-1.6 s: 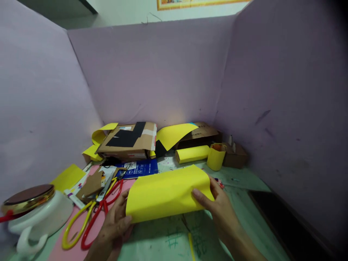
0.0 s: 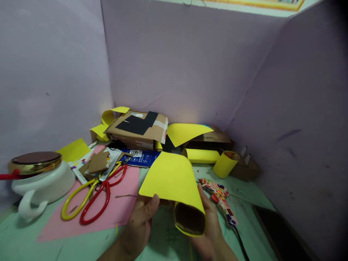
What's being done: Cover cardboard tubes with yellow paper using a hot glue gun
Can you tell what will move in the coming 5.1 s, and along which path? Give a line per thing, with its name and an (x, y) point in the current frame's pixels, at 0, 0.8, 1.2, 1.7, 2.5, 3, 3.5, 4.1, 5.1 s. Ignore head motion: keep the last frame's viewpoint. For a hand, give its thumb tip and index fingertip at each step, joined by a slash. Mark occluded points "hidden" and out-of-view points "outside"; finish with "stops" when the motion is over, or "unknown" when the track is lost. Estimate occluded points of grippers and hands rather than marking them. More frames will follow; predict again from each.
cardboard tube wrapped in a yellow paper sheet: (177, 190) (173, 184) (199, 181) (203, 184) (204, 180) (217, 160) (229, 150) (216, 154) (216, 154)
large scissors with red and yellow handles: (95, 188) (95, 188) (95, 188) (99, 186) (96, 184) (144, 197) (160, 193) (165, 204) (164, 203)
left hand: (158, 192)/(164, 182) (181, 232)/(176, 200) (158, 196)/(155, 175) (117, 179)/(117, 177) (100, 185)/(94, 185) (149, 194)/(153, 180) (156, 196)/(166, 181) (158, 208)/(169, 187) (154, 208)/(168, 195)
right hand: (193, 184)/(182, 183) (192, 192)/(180, 186) (210, 186)/(201, 181) (217, 182)/(201, 177) (220, 180)/(205, 173) (226, 169)/(219, 161) (232, 166)/(230, 157) (212, 178)/(211, 161) (212, 180)/(210, 164)

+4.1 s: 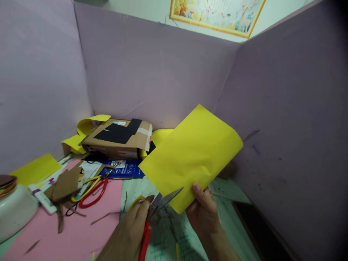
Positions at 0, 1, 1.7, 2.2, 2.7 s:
left hand: (141, 223)/(152, 198) (138, 224)/(153, 207) (139, 221)/(151, 201) (151, 219)/(155, 206) (143, 220)/(155, 205)
right hand: (192, 183)/(192, 165) (192, 184)/(191, 168) (188, 188)/(188, 168) stops

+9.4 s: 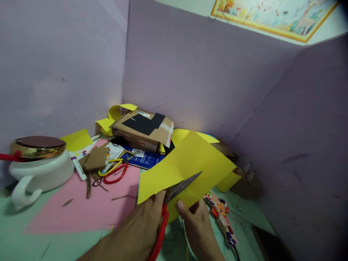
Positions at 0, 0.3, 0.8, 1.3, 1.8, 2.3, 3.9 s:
cardboard tube wrapped in a yellow paper sheet: (193, 173) (192, 173) (192, 175) (199, 169) (195, 187) (217, 182) (154, 171)
large scissors with red and yellow handles: (166, 206) (166, 205) (165, 206) (159, 214) (150, 198) (147, 193) (124, 181)
left hand: (159, 215)/(170, 191) (158, 215)/(168, 189) (155, 213)/(171, 192) (167, 205)/(173, 201) (162, 197)/(162, 191) (162, 189)/(157, 181) (148, 168)/(140, 161)
right hand: (178, 200)/(181, 180) (177, 201)/(181, 181) (177, 201)/(184, 179) (204, 188)/(199, 174) (207, 181)/(198, 178) (201, 188)/(183, 180) (182, 202)/(175, 188)

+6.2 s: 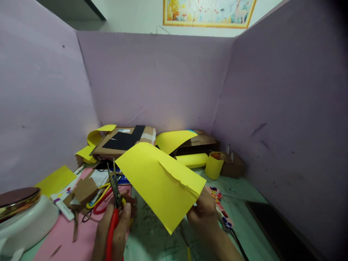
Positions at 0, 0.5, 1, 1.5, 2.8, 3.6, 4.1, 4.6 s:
cardboard tube wrapped in a yellow paper sheet: (162, 183) (162, 184) (157, 184) (154, 179) (178, 164) (179, 169) (180, 170) (182, 169)
large scissors with red and yellow handles: (116, 207) (117, 207) (123, 209) (123, 208) (144, 219) (137, 223) stops
left hand: (129, 201)/(128, 193) (129, 196)/(130, 192) (134, 202)/(134, 196) (134, 203)/(133, 196) (150, 221)/(154, 205) (146, 221)/(145, 233) (145, 222)/(139, 243) (147, 225)/(141, 242)
right hand: (189, 200)/(177, 192) (181, 200)/(172, 193) (176, 196)/(173, 184) (191, 184)/(177, 185) (195, 194)/(194, 187) (192, 199)/(196, 191) stops

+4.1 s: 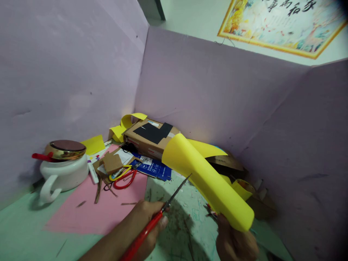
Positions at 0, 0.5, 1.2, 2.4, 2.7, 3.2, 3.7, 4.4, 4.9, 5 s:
cardboard tube wrapped in a yellow paper sheet: (206, 181) (208, 182) (208, 182) (200, 178) (201, 178) (209, 183) (207, 184) (193, 184) stops
left hand: (172, 217)/(161, 233) (171, 221)/(162, 234) (170, 226)/(167, 234) (165, 216)/(169, 215) (166, 217)/(170, 219) (166, 221)/(166, 226) (169, 223)/(163, 231) (166, 219)/(169, 215) stops
right hand: (215, 216)/(217, 214) (215, 217)/(218, 213) (215, 216)/(217, 213) (225, 207)/(215, 205) (225, 208)/(217, 203) (221, 216)/(222, 216) (224, 216)/(223, 220) (223, 201)/(212, 199) (222, 204)/(210, 200) (221, 204)/(209, 203)

